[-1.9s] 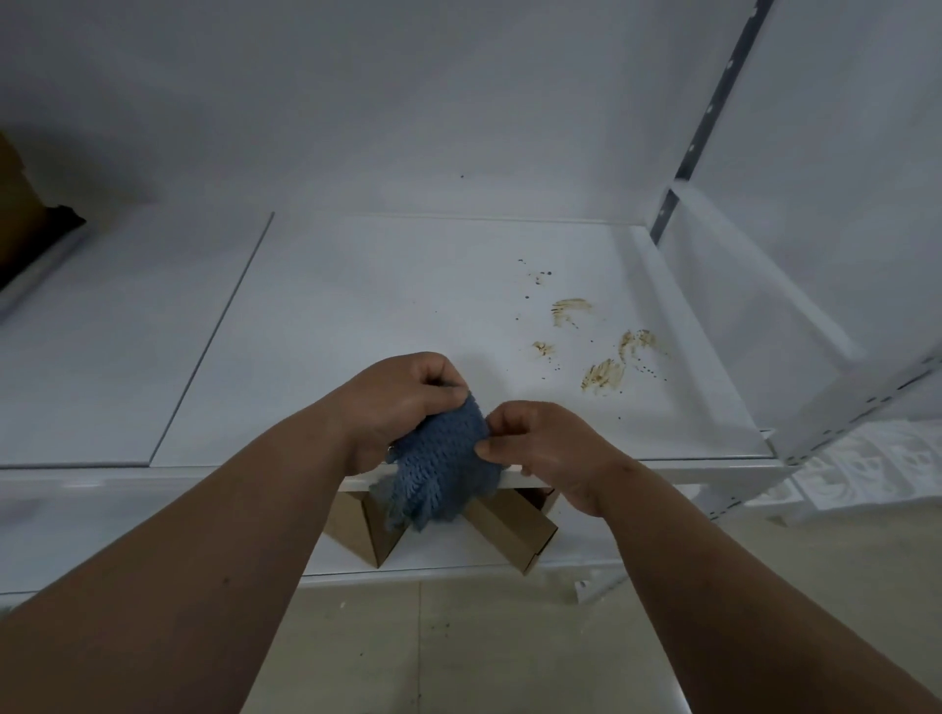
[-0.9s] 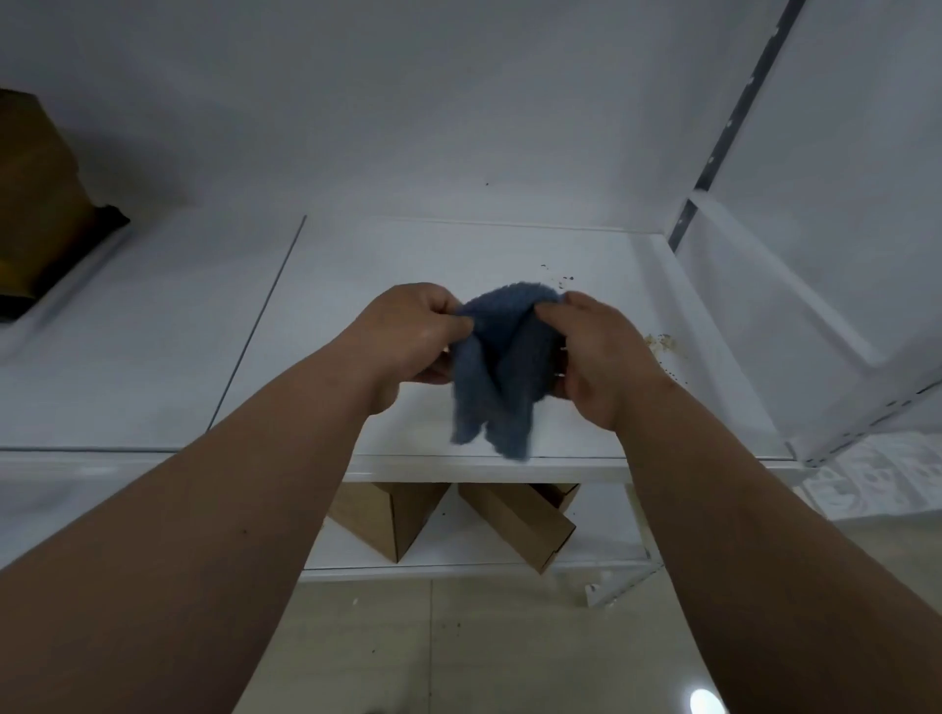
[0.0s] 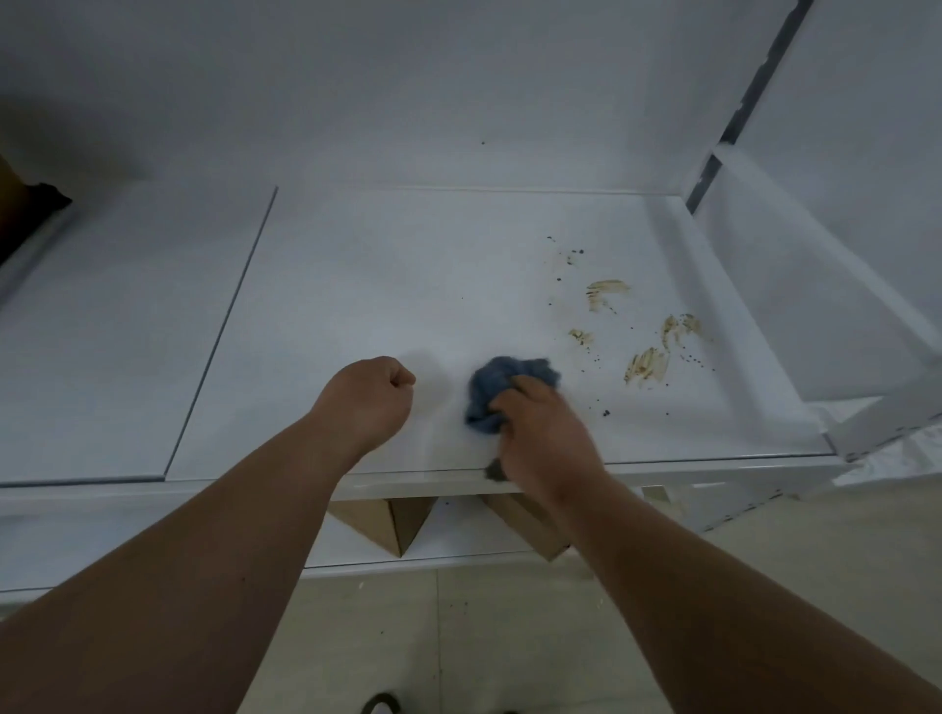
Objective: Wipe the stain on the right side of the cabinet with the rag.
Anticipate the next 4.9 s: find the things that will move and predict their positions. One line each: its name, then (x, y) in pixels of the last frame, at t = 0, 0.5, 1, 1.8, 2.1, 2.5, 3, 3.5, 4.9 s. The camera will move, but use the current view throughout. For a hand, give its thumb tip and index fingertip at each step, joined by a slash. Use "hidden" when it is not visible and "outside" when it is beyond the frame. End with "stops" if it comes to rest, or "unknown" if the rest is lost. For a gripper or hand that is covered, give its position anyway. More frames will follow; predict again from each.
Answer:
blue rag: (496, 389) (461, 395) (517, 453) (574, 388) (613, 465) (631, 393) (619, 395) (516, 375) (582, 334)
left hand: (403, 379)/(411, 371) (418, 376)/(431, 369) (414, 384)/(427, 379) (491, 399)/(491, 387) (513, 396)/(517, 388) (533, 400)/(529, 388) (537, 386)/(532, 398) (495, 356)/(487, 398) (473, 382)/(471, 377)
right hand: (492, 450)/(487, 406) (458, 447)/(443, 420) (421, 473)/(398, 422) (578, 442)/(563, 401) (529, 462)/(513, 417) (638, 436)/(622, 410) (626, 442)/(614, 409) (536, 436)/(506, 392) (590, 378)/(574, 360)

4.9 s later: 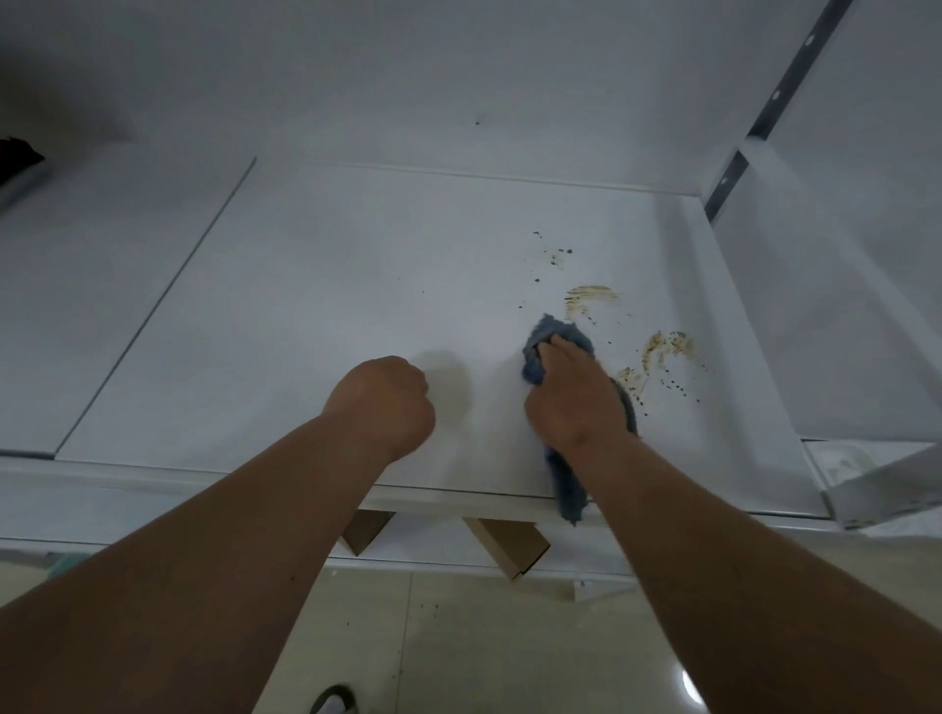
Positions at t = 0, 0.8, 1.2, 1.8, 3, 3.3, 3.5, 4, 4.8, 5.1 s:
blue rag: (548, 345) (510, 399) (506, 317) (484, 289) (503, 268) (531, 325) (465, 255) (486, 244) (551, 238) (485, 231)
left hand: (409, 387)/(416, 381) (376, 342)/(383, 362) (370, 319)/(377, 332) (349, 293)/(342, 321) (415, 274)/(424, 269) (419, 271)/(427, 273) (426, 259)/(430, 259) (449, 250)/(450, 256) (460, 238)/(448, 255) (454, 238)/(446, 249)
right hand: (550, 395)/(537, 373) (421, 398)/(406, 369) (508, 335)/(512, 308) (481, 299)/(487, 300) (504, 287)/(502, 275) (445, 306)/(443, 283) (475, 274)/(465, 256) (474, 273)/(464, 253) (554, 256)/(557, 234) (466, 261)/(453, 242)

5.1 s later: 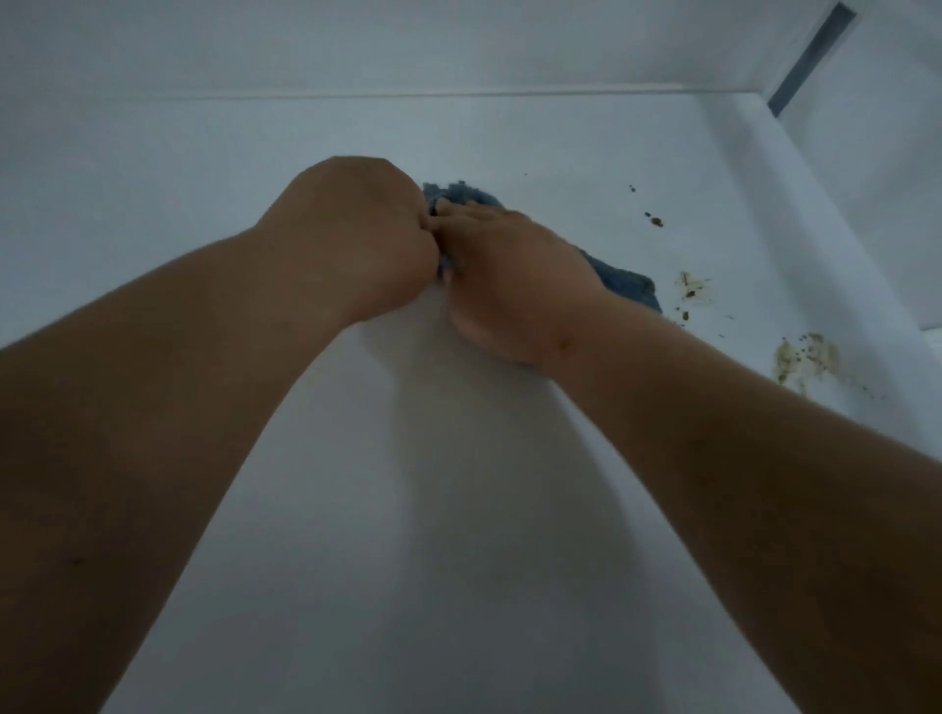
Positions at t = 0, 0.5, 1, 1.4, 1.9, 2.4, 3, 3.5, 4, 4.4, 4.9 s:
blue rag: (464, 197) (583, 263) (578, 247) (521, 147) (469, 127) (390, 159) (519, 201) (616, 180) (586, 108) (648, 198) (661, 201)
left hand: (414, 222)/(401, 241) (416, 219)/(409, 234) (408, 205)/(389, 233) (386, 187)/(366, 206) (309, 155)/(276, 198) (201, 142)/(208, 162) (385, 133)/(383, 147) (470, 142)/(456, 168) (525, 161)/(510, 169) (523, 127)/(509, 144) (576, 124)/(565, 137)
right hand: (442, 259)/(408, 224) (439, 259)/(412, 228) (441, 240)/(426, 221) (523, 192)/(515, 169) (477, 158)/(476, 134) (230, 173)/(225, 152) (497, 111)/(484, 112) (498, 175)/(487, 141) (557, 164)/(549, 140) (644, 121)/(634, 129) (662, 99)/(640, 118)

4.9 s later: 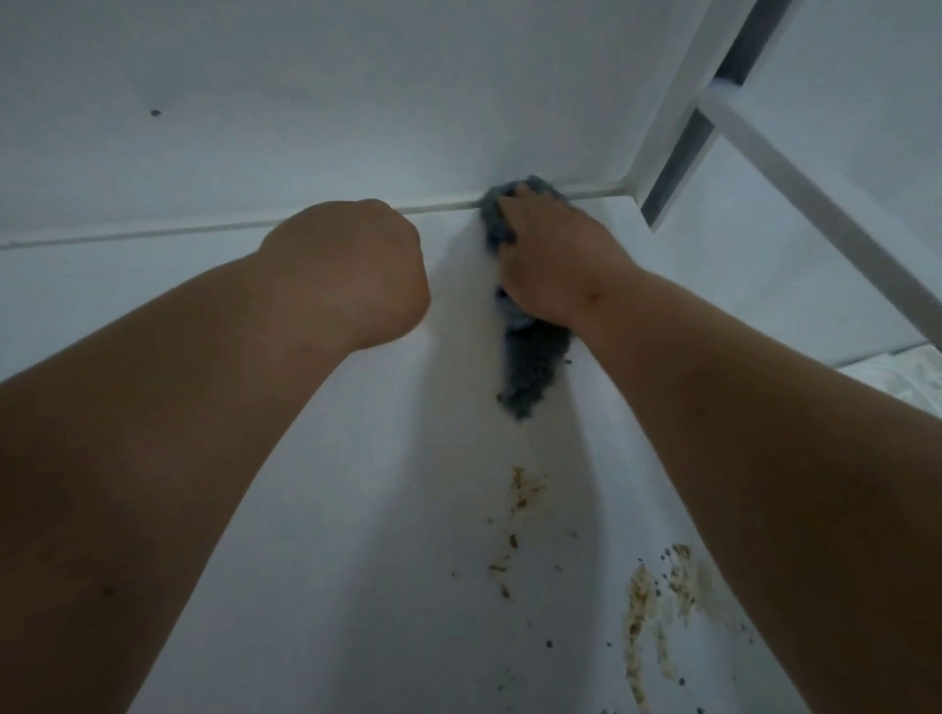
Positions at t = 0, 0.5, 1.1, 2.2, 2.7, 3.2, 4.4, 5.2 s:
blue rag: (525, 327) (505, 228) (554, 271) (578, 469) (546, 521) (452, 550) outside outside
left hand: (397, 258)/(400, 263) (385, 268)/(397, 263) (398, 348)/(414, 327) (358, 429)/(391, 382) (336, 532)/(363, 456) (293, 682)/(323, 600) outside outside
right hand: (503, 223)/(498, 227) (461, 284)/(468, 251) (526, 334)/(544, 296) (563, 379)/(544, 321) (502, 452)/(463, 381) (485, 586)/(448, 519) outside outside

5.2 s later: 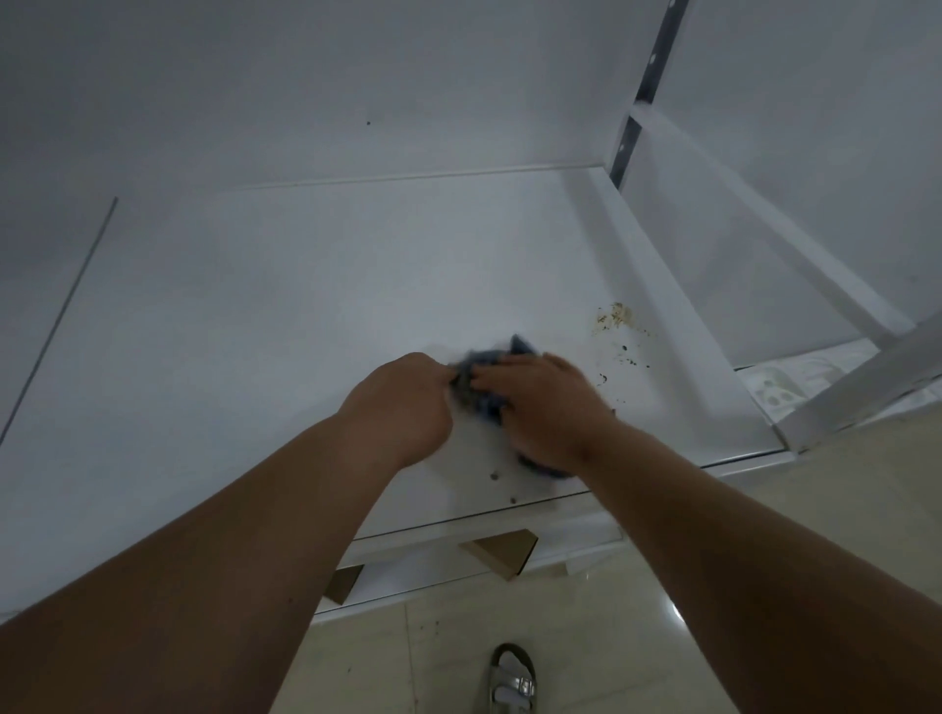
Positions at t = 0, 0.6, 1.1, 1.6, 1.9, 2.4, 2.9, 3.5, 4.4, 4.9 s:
blue rag: (480, 383) (503, 379) (484, 514) (541, 516) (540, 496) (538, 508) (509, 463) (577, 473) (534, 391) (470, 405)
left hand: (429, 397)/(452, 383) (433, 410)/(448, 368) (455, 440)/(467, 404) (506, 456)/(512, 471) (503, 429)/(516, 423) (589, 367)/(560, 400) (521, 329)/(508, 345) (548, 478)/(528, 420) (441, 349)/(401, 299) (350, 404)/(345, 377)
right hand: (505, 403)/(462, 385) (529, 397)/(493, 377) (505, 478)/(471, 500) (531, 451)/(502, 460) (581, 442)/(564, 442) (550, 480)/(525, 422) (603, 384)/(595, 402) (591, 312)/(580, 338) (561, 330)/(569, 300) (497, 436)/(483, 365)

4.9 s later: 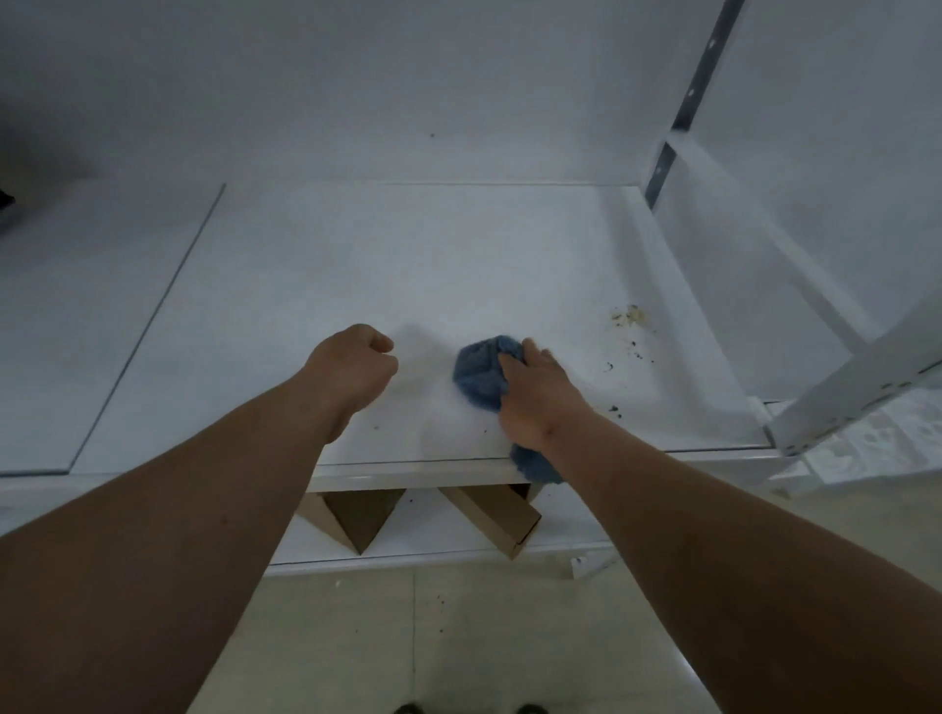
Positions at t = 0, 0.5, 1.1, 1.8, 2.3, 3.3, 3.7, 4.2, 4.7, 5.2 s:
blue rag: (487, 375) (421, 429) (485, 390) (403, 447) (452, 344) (394, 386) (383, 536) (424, 432) (470, 436) (479, 395)
left hand: (390, 355)/(388, 336) (327, 373)/(341, 354) (374, 389)/(380, 380) (376, 392)/(383, 390) (297, 382)/(310, 367) (278, 398)/(293, 361) (315, 413)/(325, 394) (402, 409)/(417, 394) (453, 460)/(440, 386) (456, 325)/(444, 335)
right hand: (507, 403)/(503, 344) (450, 431)/(414, 406) (503, 404)/(499, 394) (421, 460)/(416, 451) (451, 379)/(465, 338) (408, 431)/(397, 364) (373, 468)/(368, 480) (434, 412)/(408, 381) (458, 374)/(444, 351) (500, 347)/(502, 325)

